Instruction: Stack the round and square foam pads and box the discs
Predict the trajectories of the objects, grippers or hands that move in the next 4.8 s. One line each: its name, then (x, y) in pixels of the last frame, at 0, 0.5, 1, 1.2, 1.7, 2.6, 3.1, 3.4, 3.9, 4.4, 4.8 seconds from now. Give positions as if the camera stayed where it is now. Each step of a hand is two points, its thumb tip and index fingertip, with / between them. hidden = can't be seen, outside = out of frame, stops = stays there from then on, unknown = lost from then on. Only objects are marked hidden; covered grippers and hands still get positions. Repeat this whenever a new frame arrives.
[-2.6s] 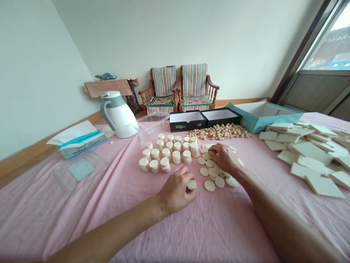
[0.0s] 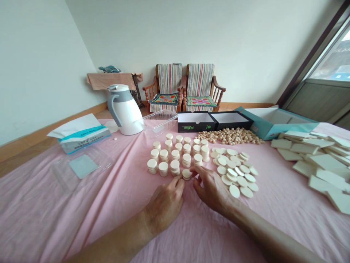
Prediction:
round cream foam disc: (223, 161) (223, 162) (194, 171) (188, 172) stops
left hand: (177, 193)/(187, 189) (178, 194)/(184, 197) (177, 194)/(184, 195) (177, 194)/(184, 194) (177, 194)/(186, 192) (178, 192)/(186, 186) (177, 191)/(188, 177) (177, 192)/(190, 176) (175, 193)/(189, 176) (176, 192)/(189, 178) (174, 179)/(178, 167)
right hand: (199, 178)/(192, 174) (220, 163)/(221, 161) (197, 173)/(193, 171) (191, 176)/(185, 171) (197, 175)/(192, 173) (199, 180)/(191, 174) (198, 178)/(193, 176) (198, 179)/(193, 176) (197, 180)/(191, 172) (209, 170)/(206, 168) (220, 170)/(222, 170)

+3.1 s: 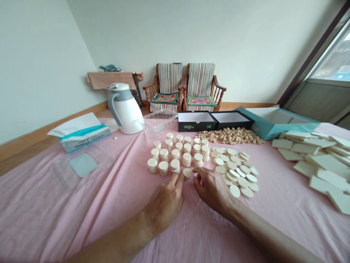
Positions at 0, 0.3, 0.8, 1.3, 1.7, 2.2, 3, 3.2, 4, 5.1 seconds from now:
round cream foam disc: (220, 169) (220, 169) (220, 169) (219, 169) (218, 169) (205, 167) (187, 173) (187, 173) (187, 173) hidden
round cream foam disc: hidden hidden hidden hidden (217, 178) (217, 178) (217, 178) (217, 178) (211, 174) (186, 171)
left hand: (177, 190)/(188, 176) (177, 191)/(189, 175) (175, 192)/(189, 175) (176, 192)/(189, 177) (174, 178)/(178, 167) (161, 162)/(156, 153) (164, 164)/(160, 156) (165, 164)/(161, 156) (166, 165)/(162, 156) (166, 165)/(163, 158)
right hand: (198, 178)/(193, 175) (198, 178)/(193, 175) (197, 179)/(191, 171) (209, 169)/(206, 168) (220, 169)/(221, 170) (209, 171)/(208, 169) (217, 162)/(215, 161) (219, 163)/(218, 163) (215, 177)/(211, 173) (196, 190)/(181, 187)

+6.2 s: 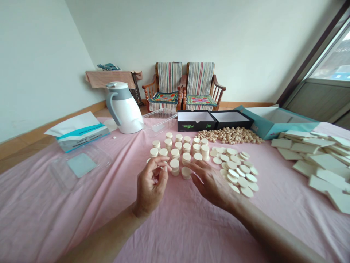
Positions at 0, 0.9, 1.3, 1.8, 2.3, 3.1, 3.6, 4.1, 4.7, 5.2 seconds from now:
round cream foam disc: (217, 177) (217, 177) (217, 177) (209, 170) (187, 170) (185, 170) (185, 170) hidden hidden hidden
round cream foam disc: (235, 188) (235, 188) (235, 188) (235, 188) (235, 188) (224, 193) (191, 168) (186, 169) stops
round cream foam disc: hidden hidden hidden hidden hidden hidden hidden hidden (224, 172) (214, 174)
right hand: (195, 174)/(185, 169) (223, 207)/(206, 204) (226, 176)/(219, 172) (214, 175)/(209, 172) (188, 173)/(188, 169) (233, 198)/(222, 197) (196, 174)/(195, 170) (205, 165)/(204, 163) (235, 178)/(230, 175) (219, 176)/(211, 173)

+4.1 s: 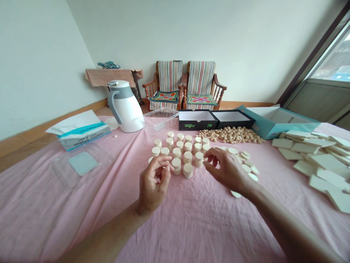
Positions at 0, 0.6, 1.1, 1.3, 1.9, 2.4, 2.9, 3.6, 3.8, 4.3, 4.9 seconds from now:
round cream foam disc: hidden (225, 172) (215, 173) (215, 174) (194, 164) (188, 167) (188, 167) (188, 167) (188, 167) hidden hidden
round cream foam disc: hidden hidden hidden hidden hidden hidden (218, 178) (204, 171) (194, 163) (188, 166) (188, 166)
right hand: (207, 164)/(206, 163) (236, 177)/(231, 174) (220, 175)/(212, 172) (221, 177)/(215, 172) (198, 169)/(197, 165) (204, 165)/(204, 167) (225, 180)/(215, 179) (207, 174)/(205, 171) (198, 168)/(197, 164) (199, 170)/(200, 171) (222, 189)/(217, 187)

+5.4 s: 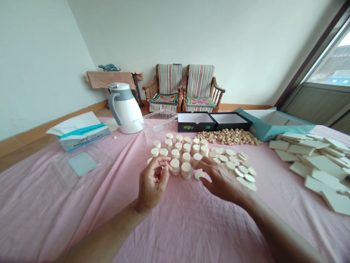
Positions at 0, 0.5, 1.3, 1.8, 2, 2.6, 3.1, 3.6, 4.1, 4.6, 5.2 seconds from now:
round cream foam disc: hidden (216, 161) (216, 161) (218, 162) (217, 160) (198, 174) (197, 175) (197, 175) hidden hidden hidden
round cream foam disc: hidden hidden hidden hidden hidden hidden (219, 163) (201, 171) (198, 174) stops
right hand: (205, 178)/(195, 171) (200, 179)/(199, 174) (226, 161)/(223, 158) (223, 165)/(218, 162) (218, 163)/(217, 162) (203, 167)/(205, 167) (216, 162)/(218, 161) (208, 175)/(204, 170) (198, 178)/(198, 172) (199, 179)/(196, 171) (216, 156)/(210, 154)

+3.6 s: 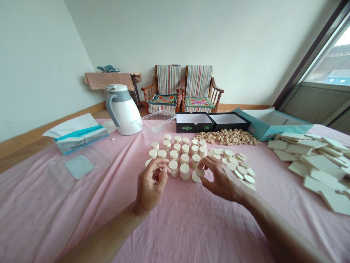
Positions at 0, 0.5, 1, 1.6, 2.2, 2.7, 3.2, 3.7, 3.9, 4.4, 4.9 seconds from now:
round cream foam disc: hidden (210, 154) (210, 154) (210, 154) (209, 172) (203, 169) (196, 174) (196, 174) (196, 174) hidden hidden
round cream foam disc: hidden hidden hidden hidden hidden hidden hidden (219, 153) (215, 155) (196, 173) (197, 174)
right hand: (207, 176)/(202, 172) (197, 179)/(197, 173) (198, 181)/(194, 173) (215, 157)/(209, 155) (212, 176)/(208, 168) (208, 174)/(204, 169) (214, 159)/(210, 156) (217, 153)/(217, 152) (216, 157)/(214, 154) (206, 180)/(195, 172) (221, 159)/(218, 156)

